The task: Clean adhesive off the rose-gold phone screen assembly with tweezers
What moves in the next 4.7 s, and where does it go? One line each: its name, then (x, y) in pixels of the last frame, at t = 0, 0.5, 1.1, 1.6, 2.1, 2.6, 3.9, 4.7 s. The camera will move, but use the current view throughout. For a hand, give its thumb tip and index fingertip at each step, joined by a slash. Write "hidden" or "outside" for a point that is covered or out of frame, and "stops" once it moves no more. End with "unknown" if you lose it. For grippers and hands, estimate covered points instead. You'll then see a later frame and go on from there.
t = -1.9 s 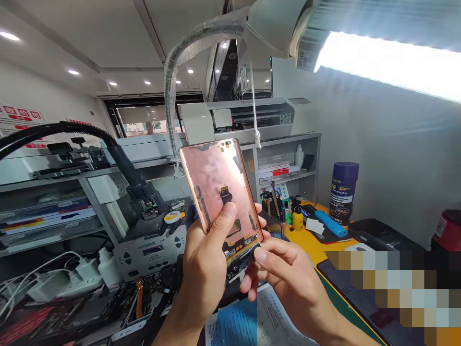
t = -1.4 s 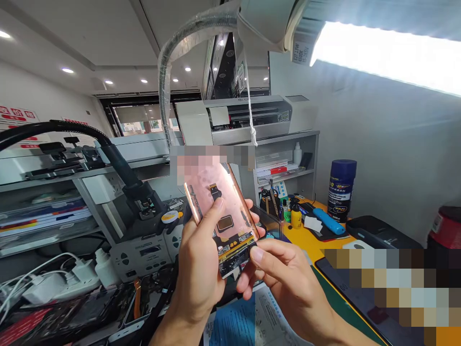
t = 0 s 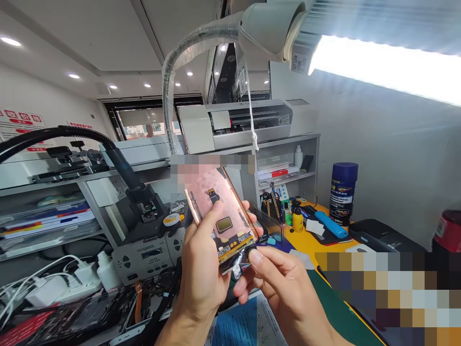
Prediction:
rose-gold phone screen assembly: (218, 212) (218, 212) (229, 223) (230, 226) (230, 228) (228, 201) (232, 221) (222, 214)
left hand: (224, 200)/(243, 202) (225, 201)/(245, 203) (231, 216)/(244, 212) (229, 217)/(237, 214) (229, 218)/(237, 213) (237, 211)/(249, 210) (227, 205)/(258, 210) (216, 199)/(250, 207)
right hand: (251, 248)/(240, 275) (252, 251)/(241, 275) (259, 241)/(248, 308) (260, 237)/(283, 312) (262, 238)/(296, 306) (253, 258)/(245, 290) (247, 273)/(242, 300) (245, 278)/(237, 296)

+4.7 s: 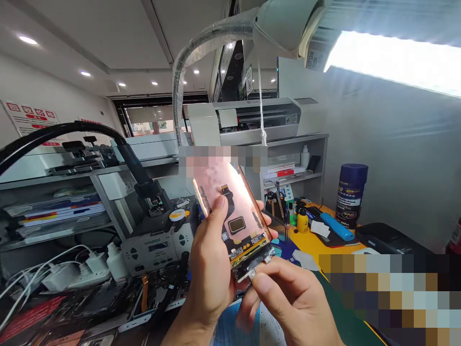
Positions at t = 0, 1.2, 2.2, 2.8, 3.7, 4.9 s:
left hand: (224, 196)/(257, 205) (232, 200)/(266, 211) (233, 199)/(264, 210) (231, 197)/(265, 209) unknown
right hand: (252, 273)/(244, 291) (257, 265)/(246, 292) (258, 269)/(245, 298) (253, 272)/(251, 316) (250, 276)/(246, 318) (254, 278)/(247, 342)

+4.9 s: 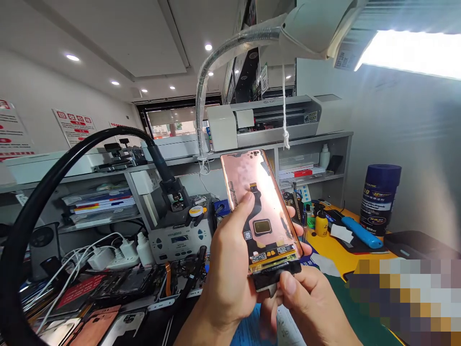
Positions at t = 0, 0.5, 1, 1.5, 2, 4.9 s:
rose-gold phone screen assembly: (258, 211) (254, 210) (255, 208) (239, 201) (188, 250) (207, 270)
left hand: (251, 195)/(291, 210) (251, 195)/(280, 198) (254, 196)/(274, 197) (244, 193)/(262, 196) (196, 248)/(205, 233) (213, 269)/(218, 255)
right hand: (277, 272)/(269, 331) (277, 259)/(256, 309) (277, 255)/(278, 323) (315, 298)/(316, 327) (282, 223)/(274, 232) (386, 330)/(378, 323)

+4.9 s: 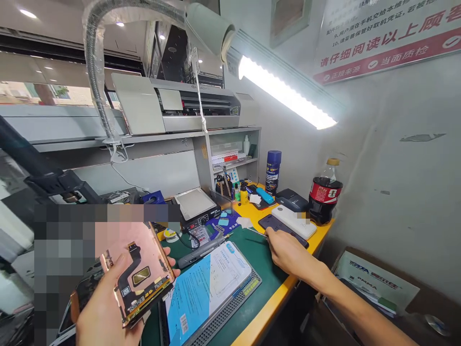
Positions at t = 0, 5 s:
metal tweezers: (261, 235) (217, 235)
right hand: (269, 245)/(267, 244) (194, 247)/(193, 247)

